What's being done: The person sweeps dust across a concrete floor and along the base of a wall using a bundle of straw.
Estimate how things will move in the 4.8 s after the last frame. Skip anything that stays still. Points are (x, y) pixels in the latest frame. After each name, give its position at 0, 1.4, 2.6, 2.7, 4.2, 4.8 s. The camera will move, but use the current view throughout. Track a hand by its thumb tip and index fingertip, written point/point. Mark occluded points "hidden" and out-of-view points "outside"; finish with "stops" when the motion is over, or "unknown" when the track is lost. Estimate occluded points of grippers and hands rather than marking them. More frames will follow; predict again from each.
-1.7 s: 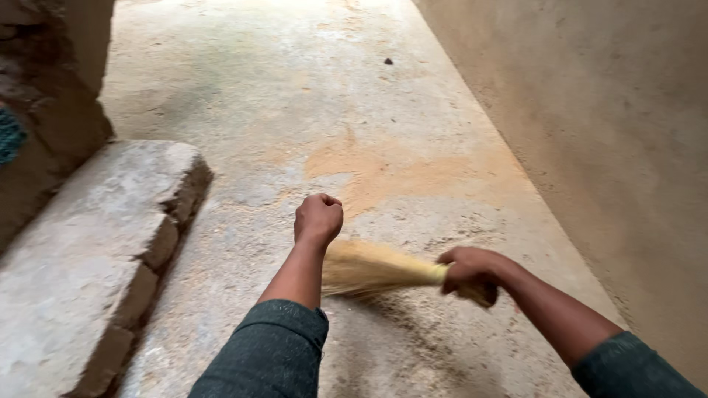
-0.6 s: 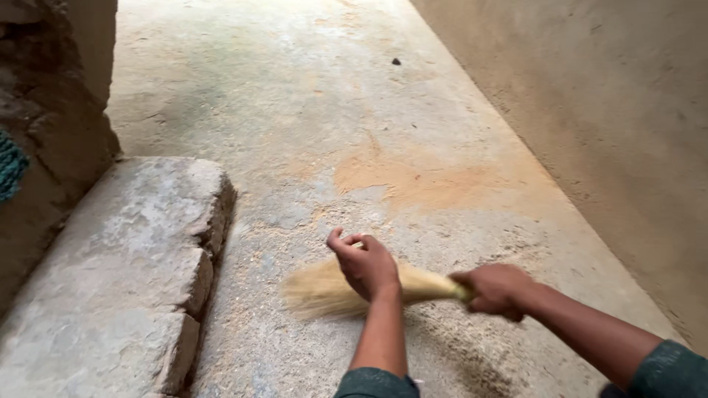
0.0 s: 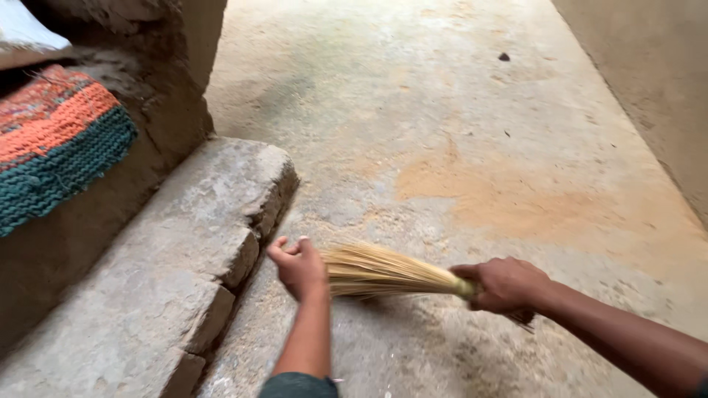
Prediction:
straw hand broom: (404, 276) (380, 255) (476, 181) (457, 182) (432, 177) (426, 162)
left hand: (302, 240)/(283, 239) (358, 217)/(342, 192) (410, 163)/(394, 153) (418, 157)/(407, 144) (342, 167)/(329, 157) (350, 176)/(340, 166)
right hand: (465, 303)/(444, 269) (432, 262)/(423, 260) (524, 223)/(503, 199) (515, 210)/(496, 189) (477, 199)/(465, 187) (477, 191)/(456, 181)

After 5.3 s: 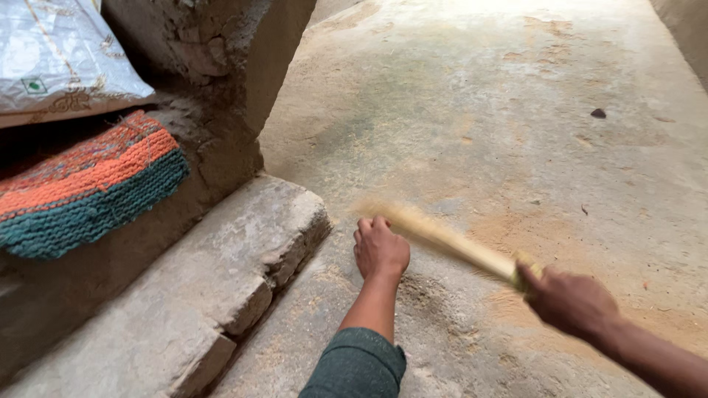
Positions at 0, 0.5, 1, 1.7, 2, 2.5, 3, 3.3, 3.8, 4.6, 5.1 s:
straw hand broom: (454, 243) (448, 261) (460, 232) (339, 332) (436, 215) (448, 206) (448, 226) (540, 257) (589, 267) (524, 370) (511, 362)
left hand: (392, 239)/(385, 222) (384, 234)/(378, 219) (377, 228)/(372, 213) (400, 226)/(396, 213) (384, 229)/(382, 215) (388, 229)/(384, 217) (390, 229)/(386, 217) (410, 227)/(408, 216) (430, 227)/(430, 216) (438, 232)/(438, 222) (434, 235)/(433, 225)
right hand: (531, 289)/(519, 263) (543, 285)/(523, 261) (542, 267)/(517, 247) (451, 302)/(427, 290) (485, 255)/(476, 228) (501, 250)/(497, 238) (519, 276)/(506, 254) (625, 306)/(604, 280) (701, 327)/(661, 296) (648, 327)/(609, 318) (626, 328)/(585, 321)

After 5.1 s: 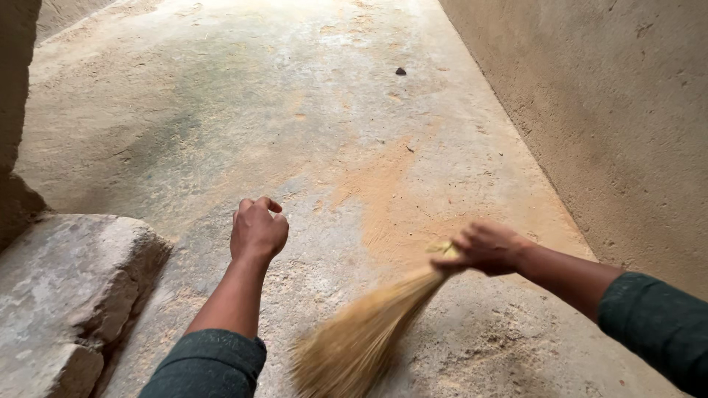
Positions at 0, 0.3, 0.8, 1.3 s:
straw hand broom: (382, 312) (391, 202) (371, 216) (367, 199)
right hand: (455, 248)/(428, 253) (475, 205)/(447, 200) (452, 212)/(425, 208) (448, 212)/(419, 204)

